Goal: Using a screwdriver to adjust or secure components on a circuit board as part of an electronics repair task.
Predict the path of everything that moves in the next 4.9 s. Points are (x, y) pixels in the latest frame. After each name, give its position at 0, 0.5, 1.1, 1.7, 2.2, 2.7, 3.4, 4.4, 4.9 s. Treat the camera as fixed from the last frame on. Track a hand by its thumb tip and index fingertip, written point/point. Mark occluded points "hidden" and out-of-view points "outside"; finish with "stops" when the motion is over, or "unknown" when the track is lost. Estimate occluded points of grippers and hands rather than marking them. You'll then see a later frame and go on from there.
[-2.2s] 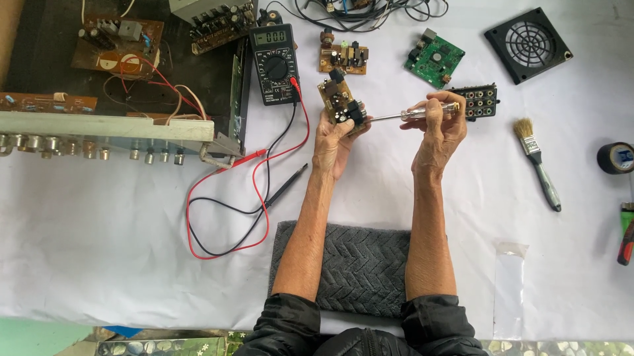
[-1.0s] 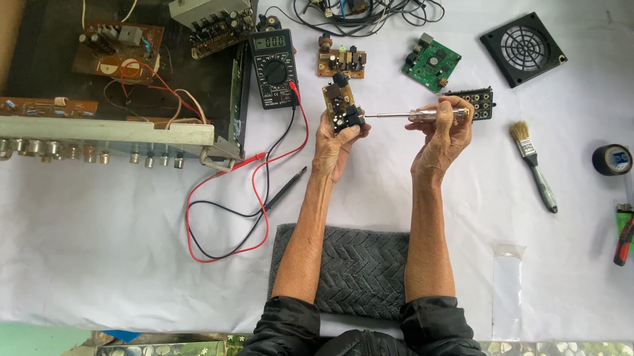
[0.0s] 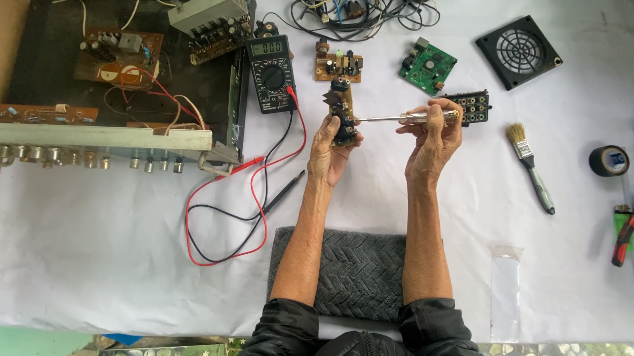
left hand: (336, 117)/(343, 113) (338, 116)/(341, 109) (330, 115)/(338, 99) (338, 116)/(337, 96) (343, 118)/(335, 99) (345, 118)/(334, 99) (352, 120)/(333, 95) (358, 120)/(334, 90) (359, 122)/(336, 91)

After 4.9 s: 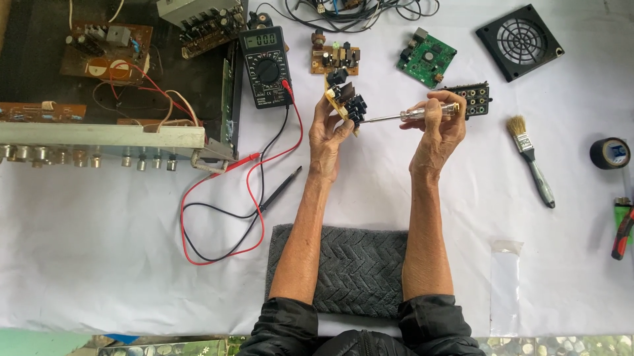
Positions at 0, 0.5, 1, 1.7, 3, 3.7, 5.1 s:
left hand: (357, 117)/(333, 85) (355, 116)/(337, 88) (352, 117)/(343, 93) (339, 109)/(348, 94) (338, 108)/(348, 94) (337, 110)/(351, 96) (337, 111)/(356, 103)

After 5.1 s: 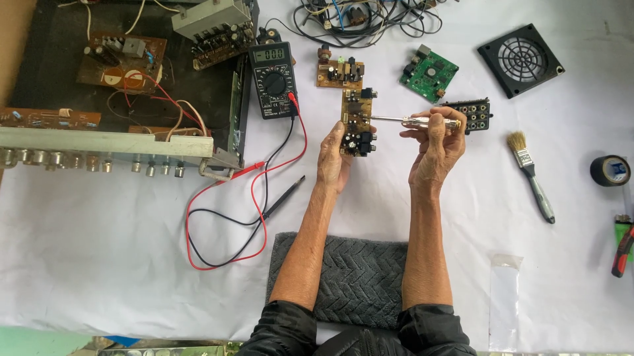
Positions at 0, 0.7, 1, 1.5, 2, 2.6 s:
right hand: (440, 114)/(437, 111) (434, 115)/(432, 112) (431, 116)/(429, 113) (424, 115)/(423, 115) stops

